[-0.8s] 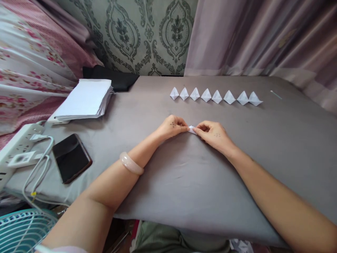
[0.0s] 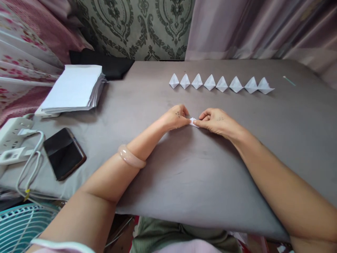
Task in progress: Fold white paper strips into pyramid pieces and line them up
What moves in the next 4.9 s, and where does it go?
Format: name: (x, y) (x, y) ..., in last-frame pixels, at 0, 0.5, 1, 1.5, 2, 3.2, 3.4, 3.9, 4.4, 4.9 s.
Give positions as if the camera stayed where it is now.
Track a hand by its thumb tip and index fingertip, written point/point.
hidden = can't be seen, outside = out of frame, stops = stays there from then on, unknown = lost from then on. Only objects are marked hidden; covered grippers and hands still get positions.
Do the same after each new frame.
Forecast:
folded white paper pyramid piece: (193, 122) (193, 121) (197, 115) (199, 116) (199, 114) (192, 124) (193, 124) (193, 123) stops
left hand: (191, 123)/(189, 119) (191, 123)/(191, 121) (200, 123)/(198, 115) (201, 120)/(198, 118) (199, 116)/(196, 115) (194, 121)/(194, 119) (194, 120)/(195, 120) (185, 119)/(189, 117) (180, 120)/(188, 121) (189, 114)/(183, 121)
right hand: (191, 123)/(199, 121) (194, 123)/(194, 121) (201, 117)/(199, 115) (201, 116)/(201, 116) (202, 116)/(200, 121) (198, 123)/(195, 121) (198, 121)/(195, 122) (205, 122)/(203, 121) (208, 123)/(199, 123) (202, 125)/(201, 125)

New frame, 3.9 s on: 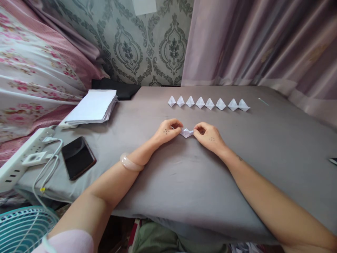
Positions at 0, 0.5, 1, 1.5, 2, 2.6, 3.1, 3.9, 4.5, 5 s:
folded white paper pyramid piece: (186, 133) (186, 132) (186, 131) (186, 133) (186, 134) (185, 126) (182, 128) (187, 132) (184, 128) (187, 129)
left hand: (179, 129)/(183, 128) (176, 130)/(182, 131) (183, 125)/(178, 132) (179, 132)/(181, 132) (180, 132)/(182, 132) (182, 118)/(184, 118) (185, 121)/(183, 122) (186, 127)/(189, 123) (183, 123)/(185, 121) (186, 122)/(187, 123)
right hand: (195, 132)/(194, 131) (198, 133)/(191, 133) (193, 135)/(193, 134) (191, 138)/(191, 140) (190, 141)/(184, 142) (186, 138)/(183, 135) (187, 131)/(186, 129) (191, 127)/(189, 129) (186, 132)/(184, 134) (185, 134)/(184, 138)

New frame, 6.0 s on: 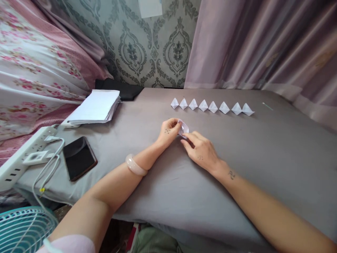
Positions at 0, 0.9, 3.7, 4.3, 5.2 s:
folded white paper pyramid piece: (183, 129) (176, 126) (166, 103) stops
left hand: (184, 122)/(184, 124) (176, 122)/(179, 118) (155, 117)/(153, 114) (157, 119)/(157, 116) (160, 119)/(163, 117)
right hand: (185, 140)/(182, 136) (179, 132)/(177, 135) (165, 114)/(165, 109) (174, 146)/(172, 147) (175, 148)/(172, 150)

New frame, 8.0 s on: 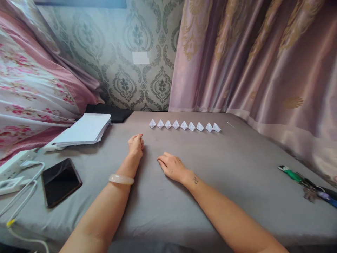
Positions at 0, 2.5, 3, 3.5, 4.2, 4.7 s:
white paper sheet: (85, 128) (92, 125) (92, 125) (92, 126) (157, 155) (169, 157)
left hand: (142, 136)/(142, 135) (101, 128)/(92, 130) (99, 127)/(92, 129) (89, 126)/(87, 126) (172, 157)/(171, 160) (145, 154)/(153, 152)
right hand: (160, 161)/(158, 164) (158, 161)/(157, 162) (158, 160)/(157, 161) (159, 160)/(156, 162) (175, 157)/(165, 150) (184, 159)/(176, 157)

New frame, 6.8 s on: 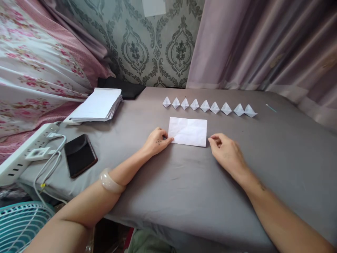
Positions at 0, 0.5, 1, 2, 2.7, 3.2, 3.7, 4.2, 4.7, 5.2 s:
left hand: (173, 138)/(167, 141) (169, 137)/(173, 132) (189, 144)/(187, 144) (176, 139)/(180, 139) (180, 137)/(177, 141) (179, 137)/(176, 142) (179, 137)/(176, 141) (180, 140)/(188, 138) (178, 139)/(183, 132) (179, 137)/(179, 132)
right hand: (209, 137)/(208, 140) (192, 152)/(191, 140) (197, 147)/(194, 142) (199, 146)/(194, 140) (200, 137)/(204, 144) (198, 138)/(204, 145) (198, 138)/(204, 145) (199, 138)/(202, 138) (181, 142)/(183, 131) (193, 138)/(192, 134)

